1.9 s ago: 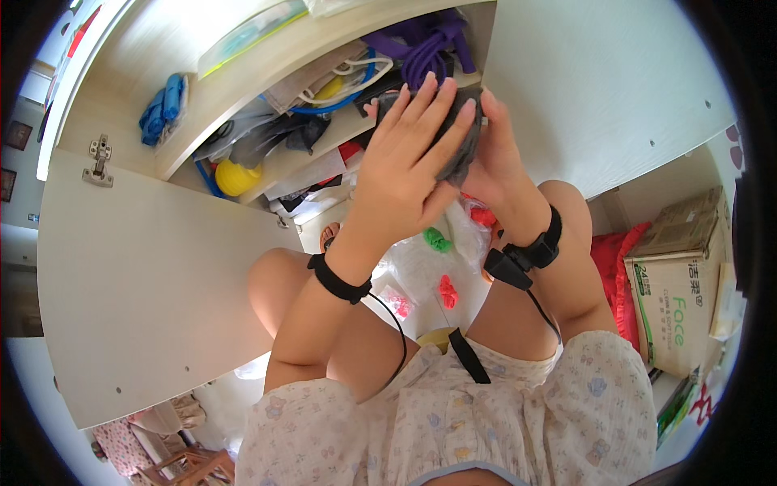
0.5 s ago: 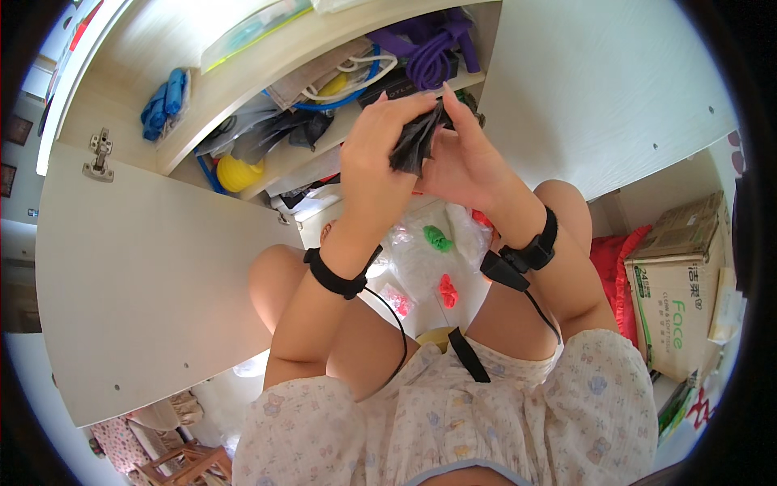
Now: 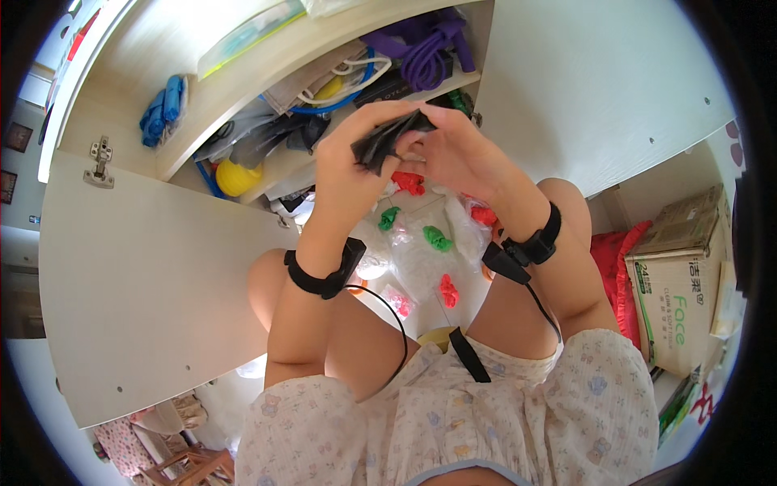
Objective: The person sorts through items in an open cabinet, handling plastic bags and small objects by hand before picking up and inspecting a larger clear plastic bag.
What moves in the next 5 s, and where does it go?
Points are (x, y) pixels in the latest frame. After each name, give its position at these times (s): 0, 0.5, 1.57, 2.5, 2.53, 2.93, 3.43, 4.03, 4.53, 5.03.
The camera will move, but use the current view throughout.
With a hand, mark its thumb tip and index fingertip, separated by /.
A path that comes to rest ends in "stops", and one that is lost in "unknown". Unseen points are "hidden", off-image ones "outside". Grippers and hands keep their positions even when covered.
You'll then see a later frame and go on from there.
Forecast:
folded black plastic bag: (391, 137) (441, 119) (426, 129) (419, 122) (420, 122) (420, 125) (418, 130) (400, 150) (409, 144) (394, 151)
left hand: (395, 133)/(410, 96) (427, 143)/(435, 82) (414, 142)/(429, 93) (405, 138)/(423, 102) (410, 138)/(424, 102) (406, 139)/(411, 103) (422, 141)/(431, 93) (386, 131)/(383, 99) (401, 158)/(391, 115) (385, 169)/(380, 145)
right hand: (430, 103)/(389, 117) (458, 71)/(395, 108) (443, 86)/(408, 98) (436, 94)/(399, 102) (436, 93)/(399, 102) (430, 88)/(388, 118) (437, 84)/(407, 94) (415, 115)/(401, 89) (417, 117)/(404, 92) (420, 152)/(400, 130)

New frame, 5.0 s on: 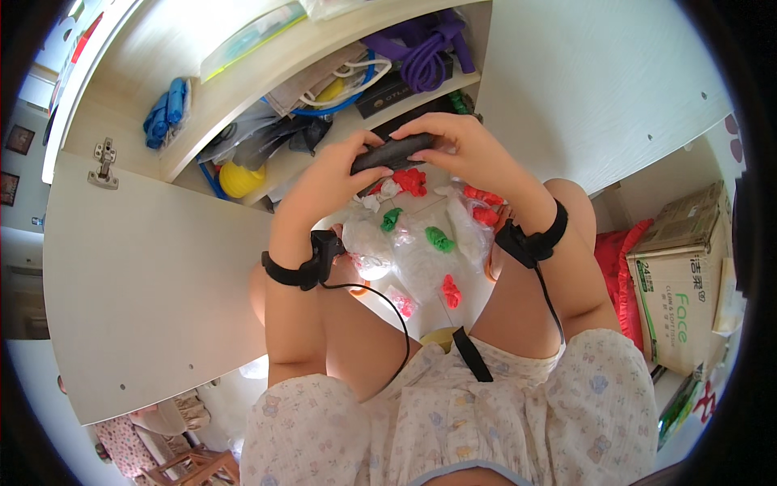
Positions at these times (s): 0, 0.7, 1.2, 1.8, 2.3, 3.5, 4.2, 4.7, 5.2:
folded black plastic bag: (395, 152) (373, 128) (348, 117) (181, 91) (193, 91) (199, 84) (186, 81) (400, 116) (418, 143)
left hand: (386, 169)/(381, 146) (345, 141)/(346, 118) (325, 133)/(315, 110) (183, 91)/(171, 98) (201, 99)/(182, 99) (197, 87)/(190, 89) (185, 96)/(172, 104) (365, 134)/(367, 109) (381, 151)/(391, 130)
right hand: (419, 153)/(400, 131) (420, 125)/(408, 106) (407, 91)/(395, 109) (422, 66)/(398, 99) (432, 66)/(405, 105) unknown

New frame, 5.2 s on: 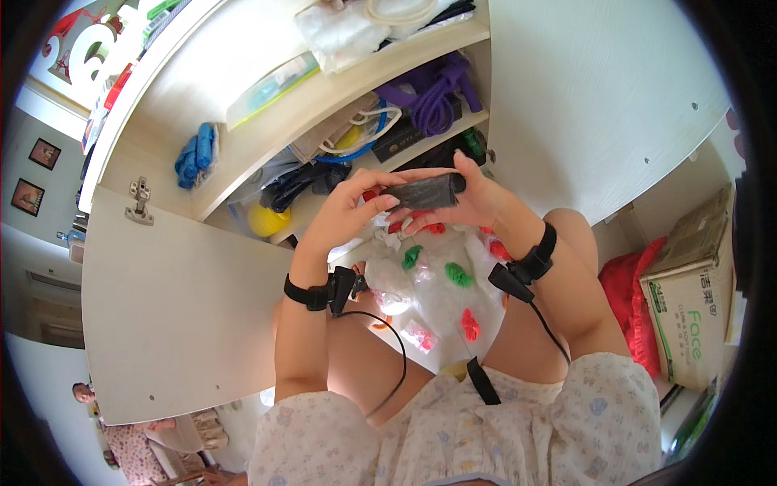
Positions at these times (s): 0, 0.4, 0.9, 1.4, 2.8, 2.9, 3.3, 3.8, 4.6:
folded black plastic bag: (422, 192) (407, 166) (406, 157) (412, 149) (410, 167) (411, 168) (401, 174) (393, 162) (201, 117)
left hand: (391, 200)/(399, 180) (389, 195)/(391, 157) (393, 167)/(392, 142) (411, 174)/(407, 148) (390, 179)/(395, 161) (394, 187)/(395, 166) (382, 187)/(387, 174) (366, 173)/(370, 155) (205, 123)/(197, 116)
right hand: (443, 149)/(389, 181) (430, 145)/(387, 175) (424, 140)/(387, 171) (428, 136)/(391, 161) (433, 136)/(411, 144) (431, 137)/(413, 143) (424, 157)/(418, 143) (428, 150)/(419, 140) (426, 130)/(411, 151)

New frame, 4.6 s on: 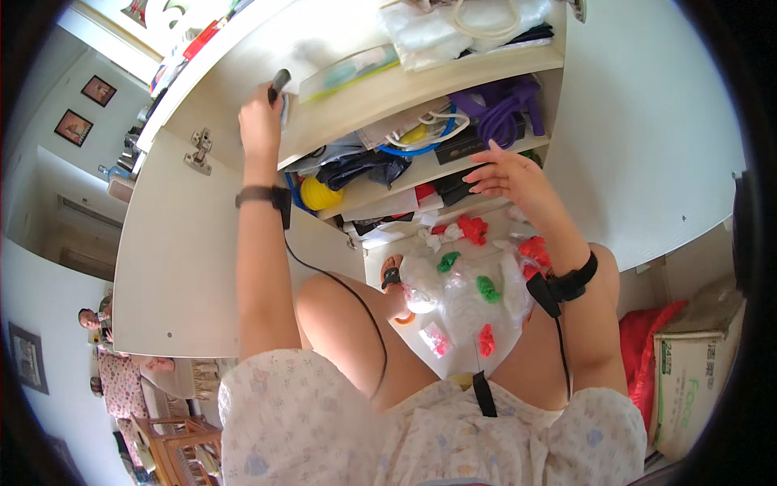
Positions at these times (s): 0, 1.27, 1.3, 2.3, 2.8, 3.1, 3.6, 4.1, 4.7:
folded black plastic bag: (277, 85) (285, 101) (286, 102) (293, 111) stops
left hand: (280, 91)/(273, 83) (284, 110)/(285, 103) (285, 108)/(286, 101) (471, 181)/(471, 190) (453, 261)/(444, 252) (453, 275)/(441, 259) (450, 289)/(443, 285) (480, 300)/(453, 288) (479, 279)/(470, 292)
right hand: (492, 144)/(474, 160) (503, 136)/(481, 156) (504, 137)/(482, 157) (529, 171)/(519, 173) (512, 260)/(509, 262) (500, 307)/(504, 313) (494, 324)/(499, 325) (487, 318)/(495, 320) (475, 294)/(474, 297)

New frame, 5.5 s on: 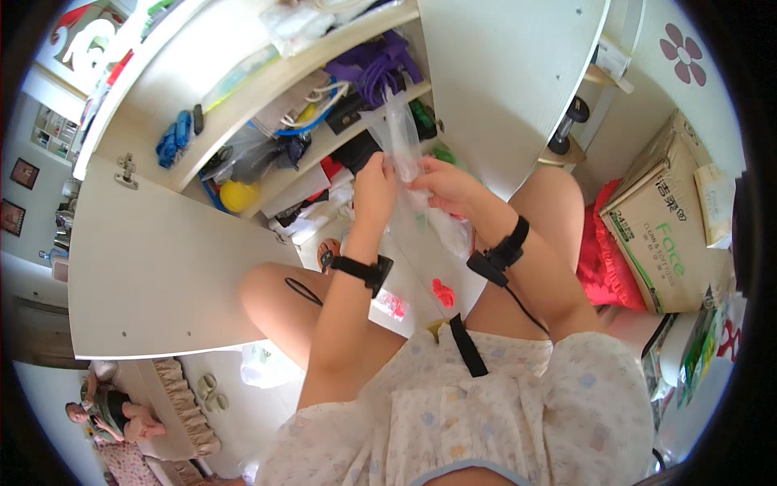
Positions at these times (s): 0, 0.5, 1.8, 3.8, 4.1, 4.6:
large clear plastic bag: (406, 176) (419, 228) (427, 282) (410, 284) (398, 289) (397, 293)
left hand: (389, 169)/(387, 162) (409, 227)/(408, 194) (418, 290)/(416, 254) (319, 296)/(317, 289) (313, 301)/(310, 298) (316, 301)/(313, 290)
right hand: (406, 182)/(399, 165) (446, 218)/(419, 195) (463, 256)/(440, 239) (496, 251)/(496, 234) (493, 264)/(490, 242) (494, 265)/(491, 240)

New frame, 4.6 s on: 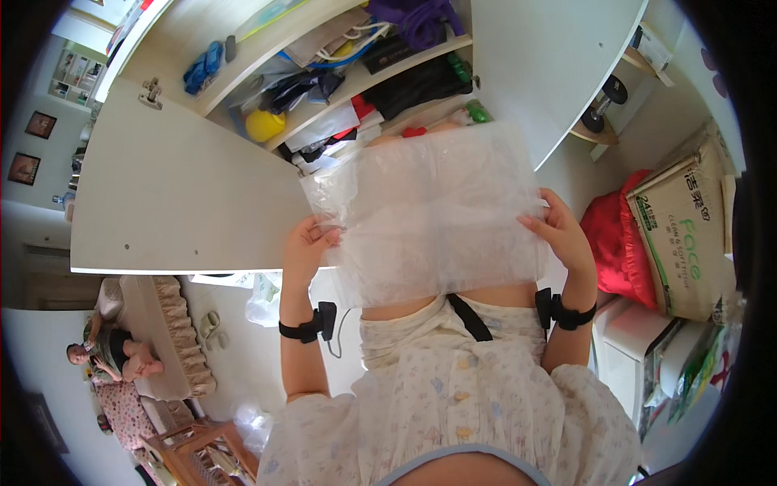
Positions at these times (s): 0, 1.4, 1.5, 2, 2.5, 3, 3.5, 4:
left hand: (337, 229)/(335, 217) (357, 228)/(349, 221) (350, 226)/(345, 222) (348, 224)/(350, 222) (344, 227)/(345, 223) (342, 232)/(342, 229) stops
right hand: (525, 217)/(524, 193) (521, 223)/(525, 207) (516, 224)/(522, 206) (511, 220)/(516, 211) (512, 219)/(518, 208) (519, 214)/(518, 209) (506, 230)/(514, 204) (506, 234)/(511, 203)

